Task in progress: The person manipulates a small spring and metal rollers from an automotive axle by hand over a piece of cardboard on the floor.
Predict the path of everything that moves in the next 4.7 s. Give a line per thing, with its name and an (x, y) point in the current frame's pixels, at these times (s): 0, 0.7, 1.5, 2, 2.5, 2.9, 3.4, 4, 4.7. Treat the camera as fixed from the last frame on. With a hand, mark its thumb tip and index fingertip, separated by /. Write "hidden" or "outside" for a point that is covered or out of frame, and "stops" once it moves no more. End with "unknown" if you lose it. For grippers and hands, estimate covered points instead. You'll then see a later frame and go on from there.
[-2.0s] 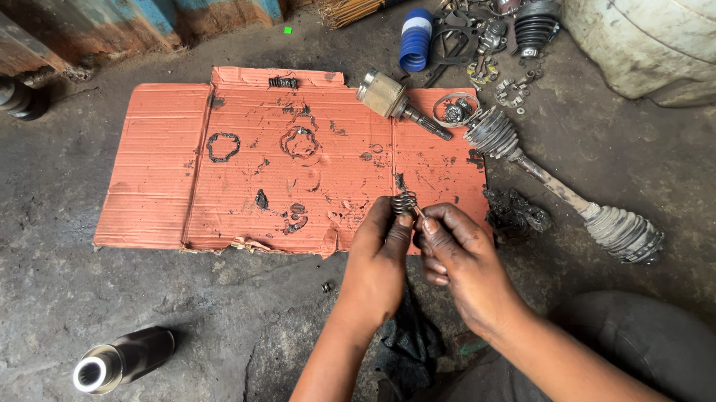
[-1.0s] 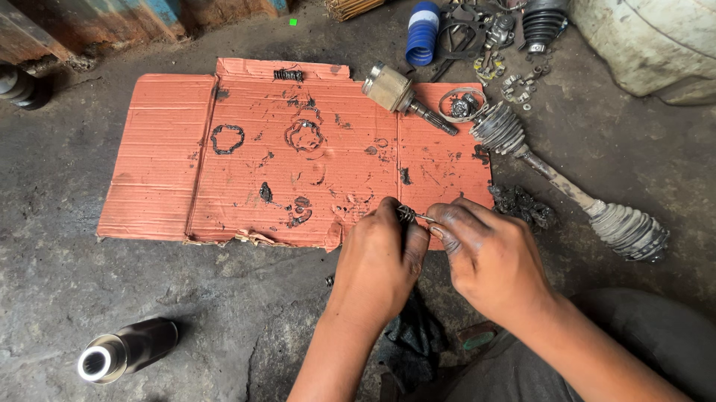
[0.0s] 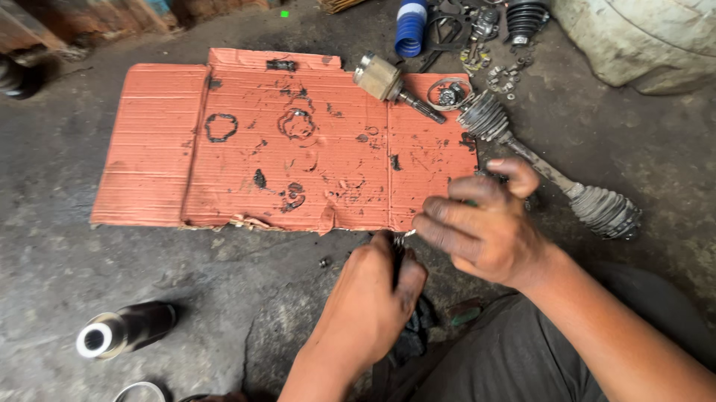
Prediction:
small metal coil spring: (398, 242) (387, 206) (373, 162) (389, 160) (398, 159) (428, 143) (399, 171) (369, 151) (360, 147)
small green-handled screwdriver: (415, 231) hidden hidden hidden hidden (452, 133) (428, 145) (408, 141) (396, 143)
left hand: (410, 270)/(387, 261) (397, 205)/(376, 203) (395, 163)/(394, 180) (376, 160)/(384, 174) (344, 169)/(349, 182) (331, 163)/(337, 168) (391, 174)/(391, 143) (371, 162)/(370, 151) (359, 152)/(362, 142)
right hand: (438, 241)/(415, 230) (397, 159)/(414, 161) (402, 139)/(417, 174) (425, 127)/(431, 163) (397, 159)/(412, 152) (430, 139)/(438, 153) (404, 152)/(404, 174) (414, 145)/(406, 150) (415, 151)/(391, 142)

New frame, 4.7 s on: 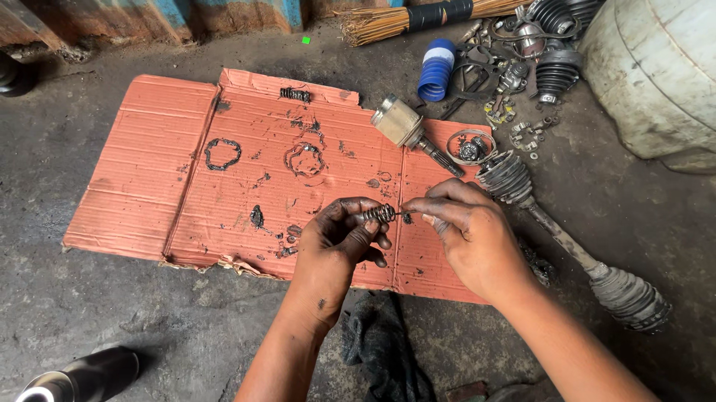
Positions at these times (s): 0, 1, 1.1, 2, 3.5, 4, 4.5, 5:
small metal coil spring: (376, 214) (379, 203) (377, 202) (388, 223) (410, 223) (435, 240) (425, 230) (409, 230)
small green-handled screwdriver: (416, 212) (418, 217) (417, 216) (407, 221) (436, 230) hidden hidden hidden
left hand: (375, 222)/(379, 208) (372, 213)/(380, 222) (372, 213)/(380, 222) (384, 250)/(374, 236) (406, 227)/(411, 251) (420, 229)/(427, 251) (413, 234)/(406, 226) (394, 220)/(401, 237)
right hand: (436, 223)/(410, 210) (417, 227)/(407, 210) (415, 227)/(406, 210) (447, 239)/(416, 216) (438, 203)/(431, 229) (455, 217)/(429, 252) (452, 225)/(425, 236) (407, 252)/(426, 242)

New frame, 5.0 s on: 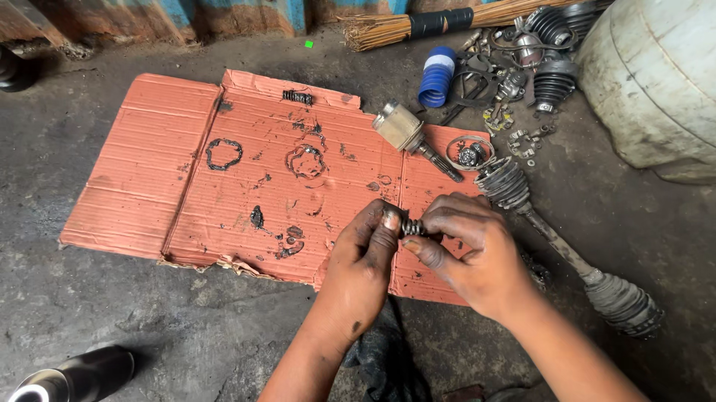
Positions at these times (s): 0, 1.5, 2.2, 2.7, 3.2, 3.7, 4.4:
small metal coil spring: (411, 227) hidden (396, 251) (305, 226) (367, 232) (375, 239) (381, 248)
small green-handled screwdriver: hidden hidden hidden (674, 189) (438, 227) (418, 226) (415, 236)
left hand: (396, 217)/(402, 234) (430, 257)/(404, 280) (372, 226)/(389, 261) (266, 199)/(287, 255) (346, 199)/(359, 235) (361, 201)/(373, 243) (374, 206)/(375, 252)
right hand: (408, 248)/(426, 239) (443, 258)/(461, 290) (414, 237)/(418, 267) (673, 155)/(674, 188) (428, 239)/(418, 209) (429, 233)/(421, 220) (426, 237)/(416, 229)

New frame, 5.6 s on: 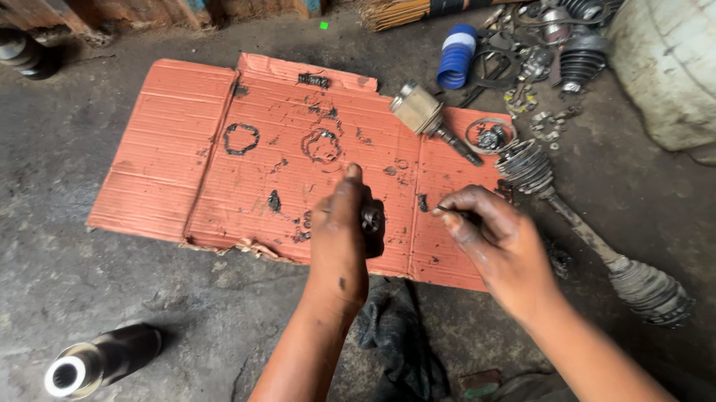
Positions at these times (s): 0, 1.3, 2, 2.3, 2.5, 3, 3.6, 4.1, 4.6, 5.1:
small metal coil spring: (370, 219) (402, 229) (411, 238) (438, 269) (470, 279) (439, 263) (404, 244) (385, 230) stops
small green-handled screwdriver: (452, 212) (449, 224) (433, 231) (459, 251) (476, 264) hidden hidden (426, 217) (423, 224) (440, 226)
left hand: (348, 169)/(356, 215) (389, 180)/(389, 225) (406, 186)/(406, 235) (446, 219)/(432, 269) (463, 236)/(463, 283) (459, 241)/(464, 285) (397, 196)/(393, 247) (368, 186)/(370, 231) (375, 188)/(377, 229) (382, 191)/(379, 228)
right hand: (439, 227)/(435, 216) (443, 222)/(453, 206) (442, 240)/(447, 227) (454, 243)/(467, 248) (459, 224)/(477, 238) (427, 205)/(444, 231) (428, 216)/(420, 237) (428, 228)/(426, 219) (433, 230)/(433, 225) (439, 231)/(442, 230)

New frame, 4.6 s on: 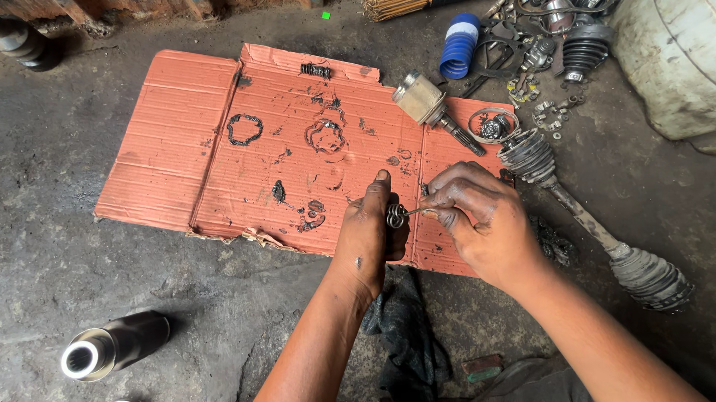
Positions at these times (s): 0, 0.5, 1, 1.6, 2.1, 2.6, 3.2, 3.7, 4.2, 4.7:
small metal coil spring: (395, 216) (393, 217) (394, 220) (416, 247) (397, 229) (400, 203) (402, 196) stops
small green-handled screwdriver: (428, 208) (445, 209) (426, 215) (435, 241) (452, 195) (438, 200) (446, 202) (436, 204) (429, 207) (424, 204)
left hand: (381, 174)/(383, 214) (387, 176)/(386, 212) (388, 176)/(387, 219) (425, 219)/(424, 239) (390, 190)/(388, 228) (395, 191)/(388, 206) (400, 197)/(410, 195) (402, 195)/(411, 198) (397, 194)/(406, 191) (400, 198)/(408, 200)
right hand: (438, 213)/(438, 208) (444, 214)/(447, 213) (431, 218)/(428, 213) (435, 246)/(443, 242) (457, 197)/(449, 194) (437, 207)/(432, 197) (439, 209)/(438, 199) (436, 211)/(432, 209) (434, 215)/(428, 208) (426, 211)/(423, 203)

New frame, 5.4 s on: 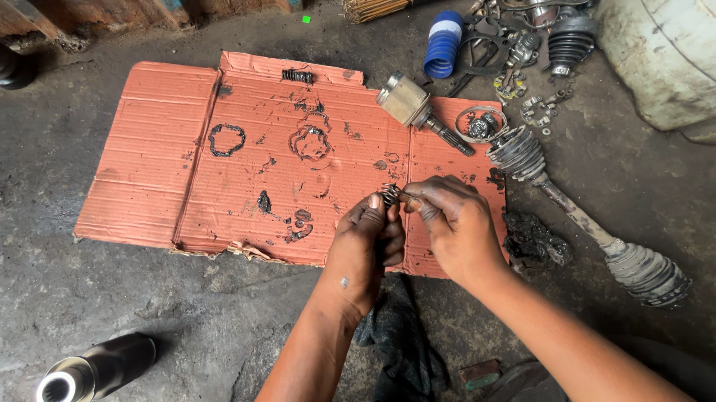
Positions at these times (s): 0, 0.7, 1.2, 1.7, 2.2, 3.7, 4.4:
small metal coil spring: (389, 195) (395, 184) (399, 188) (406, 202) (409, 181) hidden (394, 198)
small green-handled screwdriver: (409, 197) (416, 192) (420, 203) (423, 216) (425, 192) (493, 233) (467, 228)
left hand: (379, 194)/(391, 218) (389, 193)/(390, 200) (380, 220)/(380, 195) (395, 219)/(385, 217) (410, 190)/(417, 203) (459, 316)/(465, 275) (383, 197)/(390, 206)
right hand: (419, 202)/(411, 190) (416, 203)/(414, 190) (424, 219)/(426, 213) (434, 221)/(432, 219) (435, 204)/(437, 197) (465, 201)/(455, 205) (456, 235)/(463, 234)

